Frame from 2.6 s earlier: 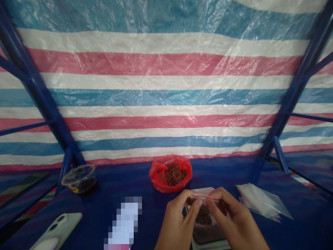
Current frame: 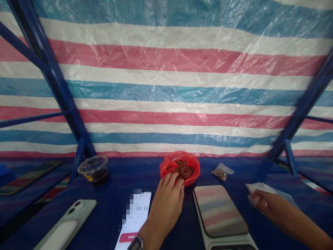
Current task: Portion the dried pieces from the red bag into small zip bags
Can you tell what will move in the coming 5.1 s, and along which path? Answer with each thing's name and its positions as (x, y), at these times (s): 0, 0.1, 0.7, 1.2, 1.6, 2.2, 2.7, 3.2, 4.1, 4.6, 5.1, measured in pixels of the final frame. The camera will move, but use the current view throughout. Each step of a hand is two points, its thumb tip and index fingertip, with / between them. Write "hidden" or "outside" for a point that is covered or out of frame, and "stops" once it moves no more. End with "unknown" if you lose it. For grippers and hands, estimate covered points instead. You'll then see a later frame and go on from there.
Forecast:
small clear zip bag: (256, 194) (257, 194) (201, 196) (185, 180) (188, 192) (182, 184) (174, 179) (170, 177) (179, 179) stops
left hand: (181, 183)/(185, 179) (183, 183)/(187, 177) (212, 203)/(196, 171) (192, 183)/(188, 169) (192, 191)/(192, 186) (184, 183)/(181, 175) (178, 173)/(179, 172) (173, 174)/(170, 167) (185, 182)/(180, 168) (184, 182)/(180, 165) (185, 182)/(183, 167)
right hand: (256, 200)/(254, 200) (256, 196)/(254, 197) (203, 184)/(203, 182) (185, 172)/(192, 177) (190, 169)/(186, 170) (188, 162)/(183, 164) (182, 167)/(178, 170) (180, 167)/(175, 163) (189, 177)/(181, 169) (186, 181)/(182, 173) (186, 182)/(181, 173)

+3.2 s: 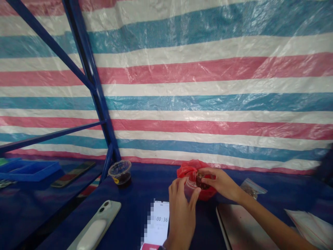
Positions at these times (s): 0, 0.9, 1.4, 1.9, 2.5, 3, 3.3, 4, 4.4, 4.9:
small clear zip bag: (190, 190) (200, 193) (202, 192) (203, 193) (204, 194) (202, 193) (202, 196) (206, 200) (207, 202) (206, 206)
small clear measuring cup: (201, 181) (209, 186) (211, 188) (210, 189) (214, 190) (211, 187) (208, 190) (212, 195) (212, 195) (213, 180)
left hand: (193, 186)/(189, 178) (207, 197)/(201, 181) (206, 197)/(201, 177) (207, 197)/(204, 180) (211, 198)/(208, 181) (207, 194)/(203, 176) (208, 198)/(200, 174) (216, 209)/(209, 182) (221, 202)/(217, 193) (198, 180)/(210, 188)
right hand: (201, 179)/(195, 175) (212, 192)/(202, 182) (210, 196)/(204, 187) (209, 198)/(204, 186) (210, 195)/(201, 186) (212, 192)/(202, 181) (216, 192)/(199, 183) (218, 196)/(201, 191) (215, 191)/(206, 196) (216, 184)/(210, 180)

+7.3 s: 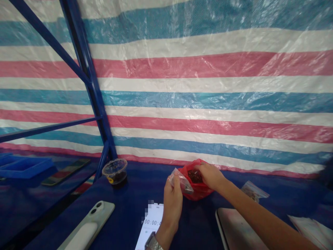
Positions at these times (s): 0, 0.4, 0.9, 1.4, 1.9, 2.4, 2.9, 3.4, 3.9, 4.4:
small clear zip bag: (182, 182) (179, 182) (182, 186) (192, 190) (201, 197) (186, 194) (180, 191) (176, 189) (193, 197) (198, 201)
small clear measuring cup: hidden hidden (197, 180) (203, 177) (205, 191) (196, 185) (195, 184) (194, 182) (201, 186) (200, 194)
left hand: (178, 171)/(183, 174) (174, 171)/(179, 173) (180, 174)/(181, 174) (194, 192)/(193, 181) (206, 201)/(206, 190) (191, 193)/(191, 195) (183, 175)/(186, 179) (179, 176)/(181, 175) (193, 199)/(194, 191) (200, 201)/(198, 192)
right hand: (204, 174)/(193, 170) (202, 175)/(192, 171) (197, 182)/(188, 179) (205, 180)/(196, 173) (216, 191)/(196, 188) (206, 191)/(195, 185) (200, 185)/(190, 178) (196, 187)/(185, 183) (205, 190)/(196, 181) (213, 198)/(194, 194)

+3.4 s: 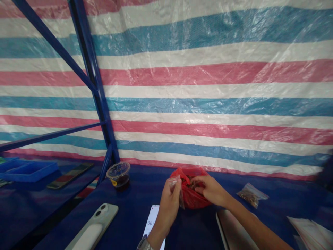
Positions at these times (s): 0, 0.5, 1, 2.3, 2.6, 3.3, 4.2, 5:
small clear zip bag: (178, 191) (195, 198) (200, 202) (194, 212) (193, 208) (192, 200) (192, 201) (236, 237)
small clear measuring cup: (195, 184) (201, 186) (200, 195) (204, 186) (194, 189) (201, 183) (197, 191) (196, 185)
left hand: (181, 177)/(183, 177) (194, 200)/(195, 192) (201, 202)/(199, 193) (196, 190)/(195, 196) unknown
right hand: (197, 189)/(186, 185) (205, 191)/(196, 183) (213, 198)/(195, 195) (207, 188)/(202, 188) (201, 192)/(192, 187) (205, 185)/(199, 181) (206, 188)/(194, 193) (236, 223)/(233, 224)

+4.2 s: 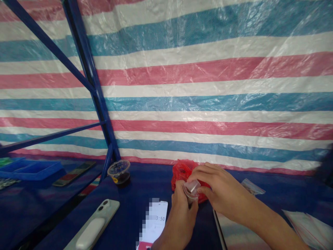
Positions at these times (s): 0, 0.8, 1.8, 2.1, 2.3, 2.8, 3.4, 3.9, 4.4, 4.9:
small clear zip bag: (189, 196) (229, 229) (251, 243) (251, 243) (251, 243) (250, 242) (219, 198) (195, 180) stops
small clear measuring cup: (194, 187) (192, 179) stops
right hand: (202, 183)/(190, 188) (230, 215)/(227, 217) (280, 201)/(272, 201) (280, 201)/(273, 201) (275, 201)/(268, 202) (250, 216)/(247, 219) (214, 187)/(210, 178) (195, 179)/(190, 176) (195, 182)/(189, 178) (199, 183)/(191, 176)

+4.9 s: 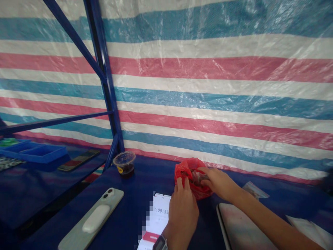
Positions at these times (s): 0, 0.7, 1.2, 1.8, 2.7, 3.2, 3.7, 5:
small clear zip bag: (201, 179) (223, 197) (254, 238) (254, 238) (254, 238) (250, 235) (215, 186) (255, 244)
left hand: (186, 194)/(187, 177) (215, 193)/(216, 179) (243, 208)/(251, 219) (215, 191)/(219, 190) (208, 195)/(218, 194) (232, 206)/(234, 211) (211, 179)/(211, 190) (241, 217)/(242, 213)
right hand: (204, 181)/(196, 174) (223, 191)/(213, 184) (259, 215)/(251, 217) (274, 206)/(264, 206) (279, 210)/(268, 211) (255, 209)/(252, 215) (214, 176)/(210, 176) (260, 222)/(257, 231)

